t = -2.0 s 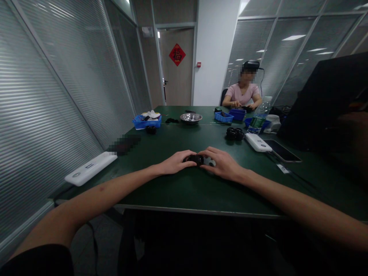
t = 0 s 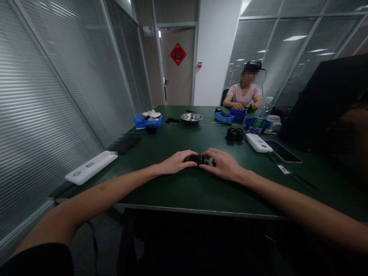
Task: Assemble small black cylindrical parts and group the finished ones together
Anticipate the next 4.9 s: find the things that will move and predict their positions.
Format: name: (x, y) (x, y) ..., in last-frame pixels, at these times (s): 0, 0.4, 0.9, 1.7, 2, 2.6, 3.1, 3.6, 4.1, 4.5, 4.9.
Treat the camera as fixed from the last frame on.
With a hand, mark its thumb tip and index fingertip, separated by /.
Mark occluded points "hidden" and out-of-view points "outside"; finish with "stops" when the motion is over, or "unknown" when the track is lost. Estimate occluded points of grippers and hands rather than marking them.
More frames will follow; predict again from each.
right hand: (202, 166)/(202, 159) (201, 165)/(202, 159) (201, 165)/(200, 158) (202, 165)/(197, 154) (203, 163)/(196, 154) (199, 164)/(202, 158) (199, 164)/(200, 157) (199, 164)/(197, 156) (199, 163)/(196, 156) stops

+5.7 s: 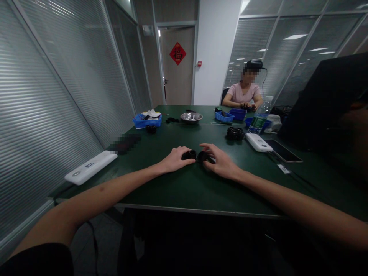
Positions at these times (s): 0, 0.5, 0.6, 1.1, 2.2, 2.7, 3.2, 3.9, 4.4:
black cylindrical housing: (190, 156) (185, 154) (186, 154) (186, 154) (187, 155) (190, 157) (191, 161) (191, 161) (230, 139)
left hand: (195, 161)/(193, 154) (192, 159)/(186, 150) (192, 160)/(186, 148) (193, 161)/(186, 148) (192, 162)/(189, 149) (195, 163)/(194, 152) (197, 170)/(199, 161) (197, 169)/(198, 156) (194, 164)/(194, 152)

